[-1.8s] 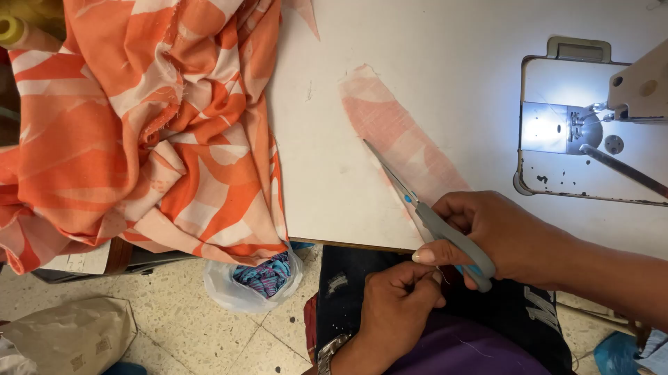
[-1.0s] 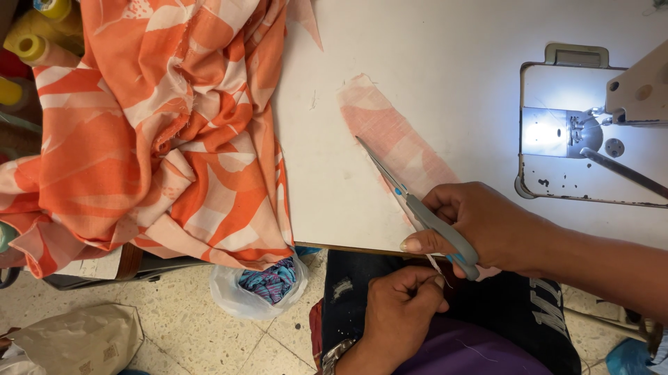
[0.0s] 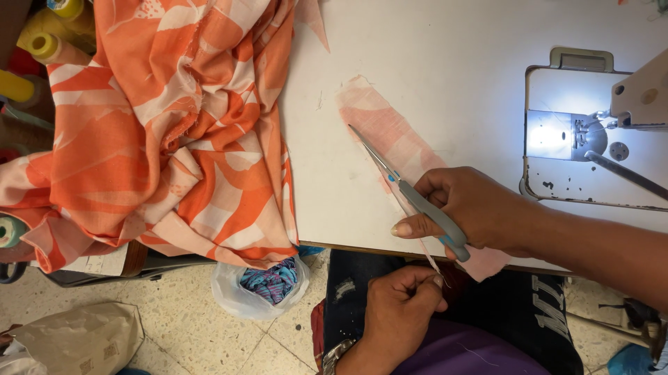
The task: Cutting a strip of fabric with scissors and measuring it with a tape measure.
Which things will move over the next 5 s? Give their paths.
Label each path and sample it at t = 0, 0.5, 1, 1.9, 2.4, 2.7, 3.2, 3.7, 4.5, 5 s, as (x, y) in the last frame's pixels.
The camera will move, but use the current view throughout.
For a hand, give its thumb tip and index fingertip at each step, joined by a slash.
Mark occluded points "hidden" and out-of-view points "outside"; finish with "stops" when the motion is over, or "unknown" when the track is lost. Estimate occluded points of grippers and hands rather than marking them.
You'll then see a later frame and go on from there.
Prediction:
grey and blue scissors: (405, 189) (399, 182) (394, 174) (464, 315) (642, 269) outside outside outside outside outside
orange and white fabric strip: (412, 162) (412, 162) (412, 162) (412, 162) (412, 162) (412, 162) (424, 152) (425, 152) (400, 151) (400, 140)
long thin fabric trimming: (424, 246) (418, 239) (412, 233) (374, 236) (348, 293) stops
left hand: (436, 281)/(445, 289) (434, 279)/(443, 287) (433, 278)/(442, 290) (368, 310)/(376, 304) (330, 325)/(318, 341) (424, 289)/(414, 278) (465, 193)/(426, 144) (455, 173)/(424, 110) (318, 316)/(312, 303) (480, 246)/(497, 198)
right hand: (395, 231)/(415, 214) (391, 225)/(413, 210) (382, 215)/(406, 202) outside/(480, 325) (641, 338)/(663, 243) outside (616, 286)/(627, 243) (463, 287)/(472, 258) outside outside

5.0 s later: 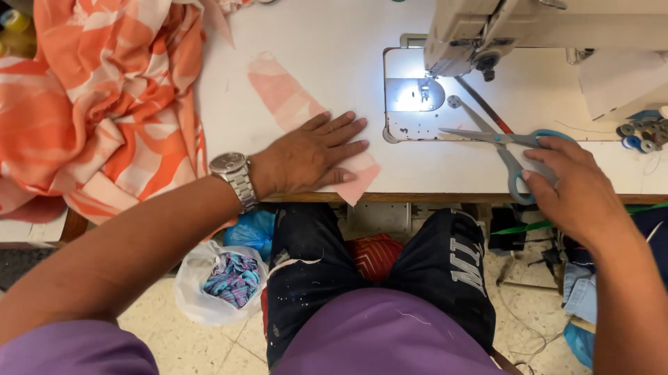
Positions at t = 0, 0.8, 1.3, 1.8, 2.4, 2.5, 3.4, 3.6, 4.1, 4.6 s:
grey and blue scissors: (506, 144) (503, 145) (515, 226) (431, 272) (413, 267) (411, 264) (400, 247) (399, 247) stops
orange and white fabric strip: (306, 117) (297, 142) (302, 163) stops
left hand: (352, 176)/(367, 142) (366, 202)/(361, 166) (373, 194)/(372, 169) (385, 183)/(384, 168) (385, 176)/(385, 168) (387, 178)/(386, 167) (391, 180)/(389, 167) (391, 178)/(393, 171) (389, 183)/(394, 177) (389, 182)/(395, 178)
right hand: (531, 177)/(529, 154) (529, 175)/(531, 165) (532, 276)/(519, 245) (413, 323)/(433, 270) (391, 316)/(413, 271) (387, 312)/(409, 269) (371, 285)/(400, 256) (370, 285)/(396, 255) (367, 281)/(394, 253) (365, 280)/(391, 255)

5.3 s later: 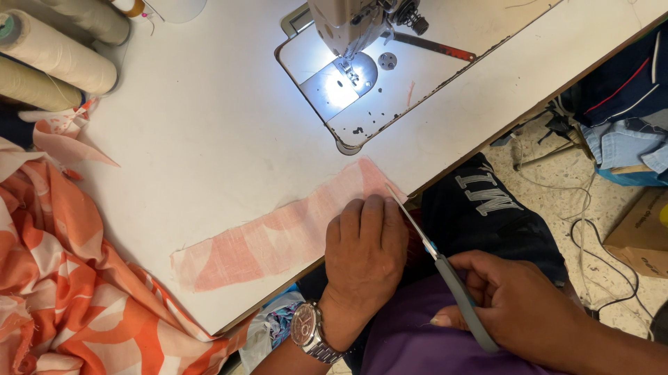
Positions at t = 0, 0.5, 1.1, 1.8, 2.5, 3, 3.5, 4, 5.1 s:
grey and blue scissors: (441, 264) (440, 261) (438, 255) (430, 247) (426, 239) (425, 236) (421, 230) (418, 224) hidden
orange and white fabric strip: (285, 235) (285, 235) (284, 235) (281, 234) (280, 233) (280, 232) (280, 231) (280, 228) (309, 224)
left hand: (391, 210)/(390, 200) (391, 214)/(392, 200) (392, 214)/(391, 197) (391, 217)/(392, 199) (389, 219)/(391, 197) (387, 218)/(391, 198) (388, 218)/(391, 198) (386, 217)/(391, 196) (287, 247)/(250, 233)
right hand: (436, 322)/(440, 277) (434, 321)/(440, 269) (433, 312)/(442, 266) (427, 307)/(437, 261) (421, 303)/(434, 257) (423, 297)/(433, 257) (415, 292)/(429, 254) (415, 288)/(428, 249) unknown

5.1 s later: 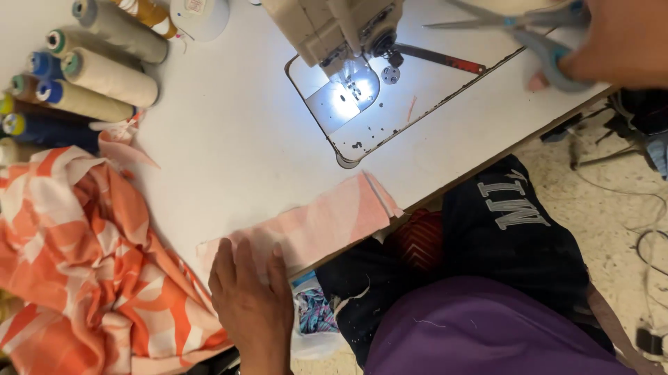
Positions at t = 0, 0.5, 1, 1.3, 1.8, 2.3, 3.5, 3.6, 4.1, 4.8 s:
grey and blue scissors: hidden outside outside outside outside outside outside (508, 2) outside (526, 1)
orange and white fabric strip: (297, 231) (294, 227) (290, 211) (292, 213) (300, 208) (295, 205) (300, 200) (298, 202) (293, 205) (293, 205)
left hand: (274, 251)/(245, 236) (271, 232)/(248, 235) (264, 213)/(240, 199) (281, 201)/(255, 188) (321, 194)/(267, 167) (258, 171)/(208, 157) (402, 238)/(390, 217) (398, 243)/(390, 217) (387, 231)/(387, 212) (386, 225)/(380, 220)

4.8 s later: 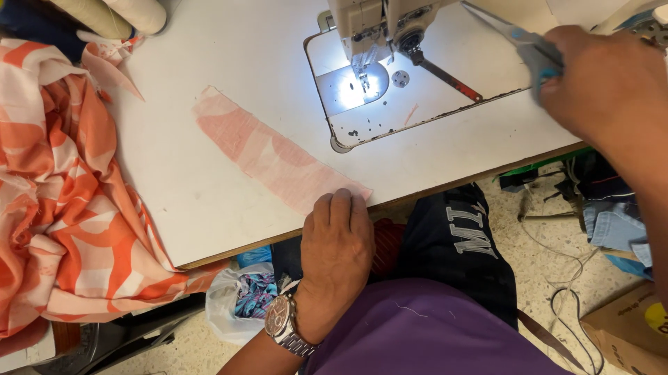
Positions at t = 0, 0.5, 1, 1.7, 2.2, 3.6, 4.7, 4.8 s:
grey and blue scissors: (528, 45) (489, 236) (442, 239) (436, 234) (436, 233) (418, 235) (405, 229) (406, 230)
orange and white fabric strip: (278, 160) (269, 149) (254, 152) (257, 156) (257, 155) (256, 147) stops
left hand: (360, 204)/(356, 197) (353, 203)/(354, 190) (343, 200)/(341, 191) (342, 202)/(339, 196) (342, 203)/(340, 194) (343, 207)/(348, 191) stops
right hand: (555, 80)/(554, 49) (516, 284)/(495, 218) (465, 283)/(453, 236) (459, 283)/(449, 231) (462, 281)/(450, 233) (428, 289)/(427, 239) (413, 284)/(414, 235) (414, 284)/(414, 238)

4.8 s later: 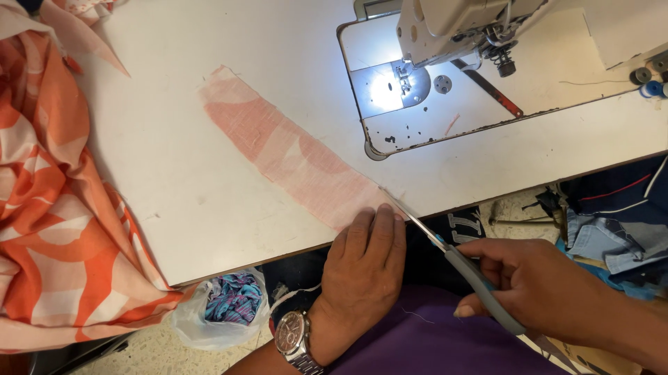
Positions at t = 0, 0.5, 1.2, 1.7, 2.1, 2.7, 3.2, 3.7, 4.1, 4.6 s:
grey and blue scissors: (452, 254) (452, 256) (443, 249) (447, 240) (521, 144) (557, 109) stops
orange and white fabric strip: (292, 158) (293, 158) (293, 154) (293, 155) (293, 166) (310, 165) (319, 167) (306, 172) (324, 186) (305, 160)
left hand: (393, 236)/(400, 215) (397, 235)/(401, 214) (394, 237)/(400, 215) (397, 235)/(401, 217) (397, 250)/(392, 235) (344, 193)/(324, 167) (314, 167)/(291, 125) (255, 156)/(260, 119) (286, 182)/(289, 173) (196, 164)/(191, 137)
right hand: (456, 311)/(447, 259) (454, 318)/(450, 258) (444, 308)/(443, 251) (451, 298)/(445, 253) (523, 195)/(549, 126) (470, 208)/(473, 176) (380, 227)/(368, 219) (379, 227)/(366, 217) (380, 203)/(371, 190) (424, 145)/(419, 158)

